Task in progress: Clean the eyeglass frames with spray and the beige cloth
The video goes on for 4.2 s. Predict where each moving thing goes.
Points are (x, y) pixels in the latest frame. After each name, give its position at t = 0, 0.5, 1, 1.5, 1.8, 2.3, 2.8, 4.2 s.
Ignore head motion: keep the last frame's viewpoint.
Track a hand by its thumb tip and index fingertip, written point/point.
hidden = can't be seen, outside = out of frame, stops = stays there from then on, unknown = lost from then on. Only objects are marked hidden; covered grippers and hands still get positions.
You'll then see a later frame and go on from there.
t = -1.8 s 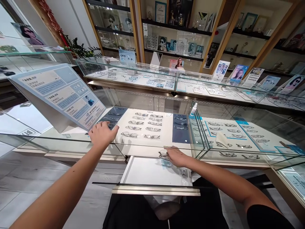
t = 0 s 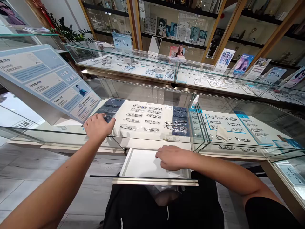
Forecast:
black-rimmed eyeglasses: hidden hidden hidden hidden (166, 121) (144, 162) (170, 112) (172, 114)
right hand: (162, 162)/(159, 161) (155, 130)/(155, 125) (180, 120)/(181, 111) (180, 118)/(179, 112) (168, 122)/(166, 116) (154, 165)/(142, 152) (175, 114)/(170, 106) (177, 108)/(173, 107)

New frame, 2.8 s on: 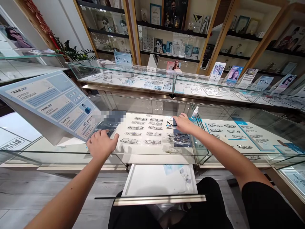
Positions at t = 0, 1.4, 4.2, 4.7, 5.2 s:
dark thin-rimmed eyeglasses: (153, 142) (153, 142) (145, 143) (141, 173) (176, 119)
right hand: (178, 126)/(172, 118) (179, 119)/(175, 118) (148, 152)/(142, 147) (148, 181)/(141, 176) (177, 121)/(174, 122)

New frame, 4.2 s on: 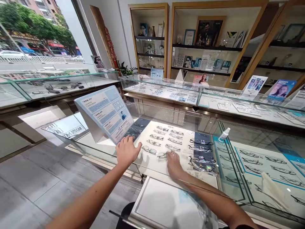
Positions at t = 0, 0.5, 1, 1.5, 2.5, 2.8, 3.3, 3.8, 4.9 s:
dark thin-rimmed eyeglasses: (164, 156) (156, 197) (201, 139) (203, 139) stops
silver wire-rimmed eyeglasses: (173, 148) (173, 148) (173, 148) (173, 148) (173, 148) (168, 156) (167, 153) (160, 195) (172, 142)
right hand: (166, 169)/(161, 160) (164, 213)/(157, 202) (204, 143)/(200, 142) (204, 137)/(202, 140) (167, 167)/(166, 165) (173, 157)/(172, 152) (171, 156)/(169, 155) (168, 198)/(168, 193) (177, 146)/(176, 144)

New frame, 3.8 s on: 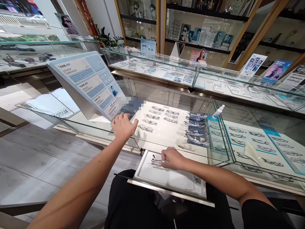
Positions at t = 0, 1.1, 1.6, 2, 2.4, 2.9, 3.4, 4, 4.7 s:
black-rimmed eyeglasses: (196, 124) (196, 124) (196, 124) (196, 124) (196, 124) (196, 124) (195, 122) (195, 116) (196, 117)
silver wire-rimmed eyeglasses: (158, 161) (167, 118) (167, 121) (169, 122) stops
right hand: (164, 164)/(164, 160) (172, 122)/(171, 121) (171, 125)/(171, 122) (177, 121)/(177, 120) (203, 115)/(199, 118) (198, 112)/(195, 113) (196, 123)/(197, 122) (197, 120)/(199, 119) (198, 135)/(199, 135)

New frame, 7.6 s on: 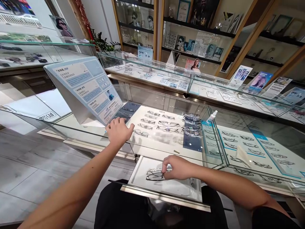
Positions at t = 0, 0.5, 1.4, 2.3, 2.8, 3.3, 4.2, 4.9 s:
dark oval wire eyeglasses: (155, 175) (167, 116) (170, 117) stops
light thin-framed eyeglasses: (168, 116) (168, 116) (168, 116) (168, 116) (163, 124) (156, 134) (168, 109) (171, 112)
right hand: (165, 178)/(164, 175) (172, 117)/(172, 118) (159, 138)/(157, 136) unknown

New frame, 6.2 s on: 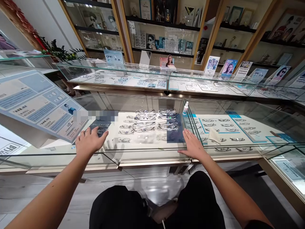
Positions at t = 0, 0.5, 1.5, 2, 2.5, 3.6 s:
thin metal eyeglasses with tag: (168, 126) (168, 126) (170, 126) (168, 132) (170, 133) (172, 129)
left hand: (107, 130)/(98, 127) (112, 129)/(108, 127) (170, 127)/(170, 129) (168, 128)/(166, 131) (170, 132)/(168, 133) (169, 132)/(168, 133)

